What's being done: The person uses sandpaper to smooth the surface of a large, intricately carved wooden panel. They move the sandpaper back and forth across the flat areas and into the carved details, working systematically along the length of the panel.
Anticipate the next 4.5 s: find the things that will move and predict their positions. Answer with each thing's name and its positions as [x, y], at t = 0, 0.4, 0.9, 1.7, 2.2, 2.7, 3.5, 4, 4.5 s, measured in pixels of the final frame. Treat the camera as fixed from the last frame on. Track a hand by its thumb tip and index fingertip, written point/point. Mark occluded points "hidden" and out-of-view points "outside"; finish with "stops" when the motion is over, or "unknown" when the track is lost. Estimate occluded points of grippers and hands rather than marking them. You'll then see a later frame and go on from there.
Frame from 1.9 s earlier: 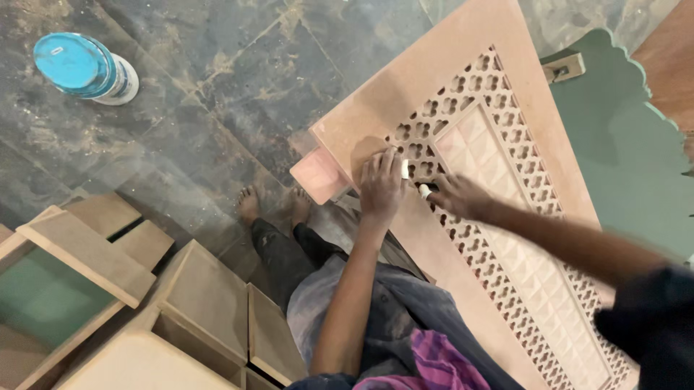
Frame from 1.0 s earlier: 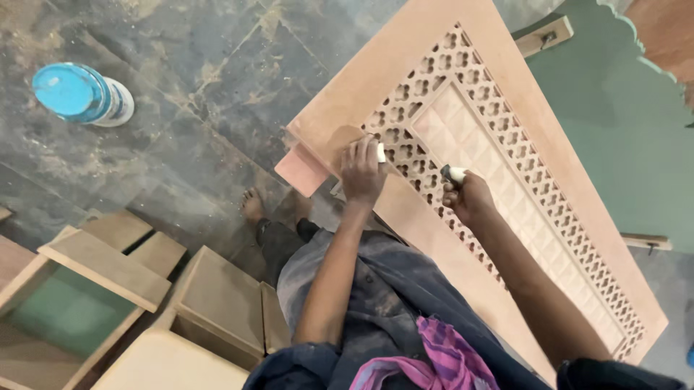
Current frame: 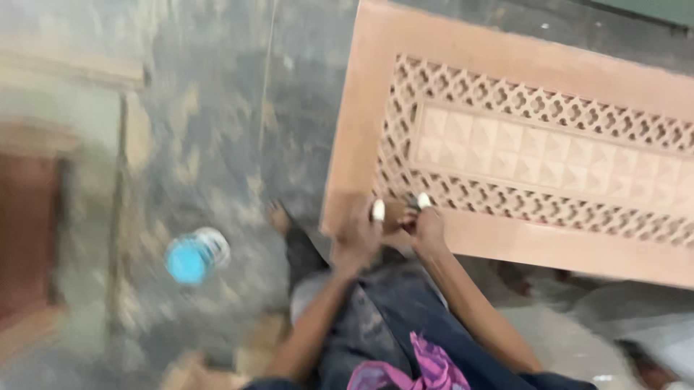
small folded piece of gray sandpaper: [415, 205] [356, 197] [321, 171] [344, 116] [330, 116] [338, 114] [359, 204] stops
left hand: [375, 213]/[372, 203] [333, 197]/[341, 201] [319, 162]/[323, 166] [338, 104]/[336, 109] [324, 97]/[320, 103] [348, 109]/[343, 112] [388, 157]/[391, 161] [396, 166]/[408, 165] [402, 168]/[411, 165]
right hand: [424, 205]/[415, 204] [365, 209]/[359, 201] [329, 178]/[328, 168] [345, 124]/[357, 117] [328, 134]/[339, 127] [333, 121]/[334, 115] [353, 216]/[356, 210] [347, 207]/[351, 203] [349, 207]/[353, 204]

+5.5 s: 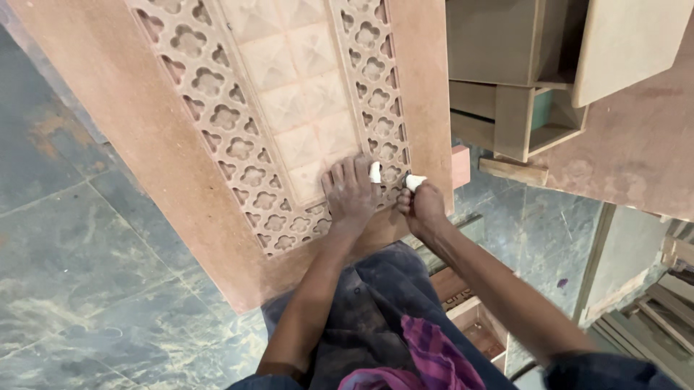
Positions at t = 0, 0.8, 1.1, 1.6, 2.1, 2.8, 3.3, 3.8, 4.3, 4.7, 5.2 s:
small folded piece of gray sandpaper: [408, 179] [406, 182] [406, 179] [419, 181] [417, 193] [399, 154] [394, 161] [407, 122] [385, 106] stops
left hand: [374, 170]/[366, 160] [373, 167]/[363, 159] [375, 167]/[366, 160] [374, 172]/[363, 158] [372, 174]/[361, 160] [371, 169]/[366, 158] [372, 166]/[360, 160] [360, 130]/[345, 112] [358, 123]/[350, 105] [360, 125]/[350, 103] [362, 124]/[355, 107]
right hand: [408, 186]/[404, 184] [408, 191]/[406, 185] [405, 196]/[401, 188] [426, 186]/[420, 180] [425, 201]/[422, 194] [400, 158]/[398, 160] [403, 166]/[399, 162] [415, 135]/[407, 125] [392, 108]/[389, 113] [389, 116]/[384, 118] [392, 118]/[388, 111]

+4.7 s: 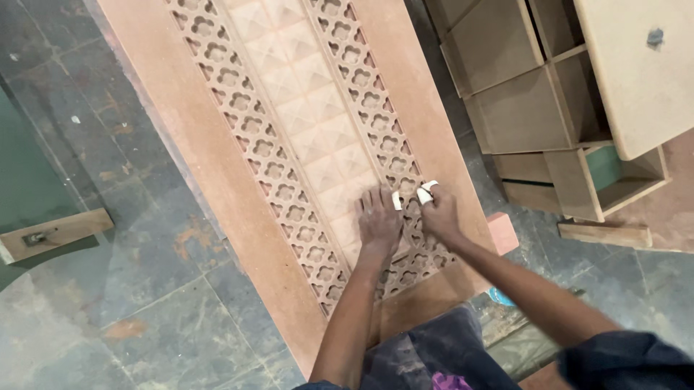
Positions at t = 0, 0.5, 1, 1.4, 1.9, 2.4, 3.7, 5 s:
small folded piece of gray sandpaper: [422, 187] [422, 191] [424, 188] [423, 184] [428, 170] [418, 163] [440, 164] [417, 148]
right hand: [425, 197]/[421, 199] [429, 198]/[424, 192] [429, 194]/[424, 193] [430, 191]/[424, 188] [436, 173]/[428, 173] [423, 168]/[421, 174] [449, 163]/[443, 166] [417, 153]/[414, 147]

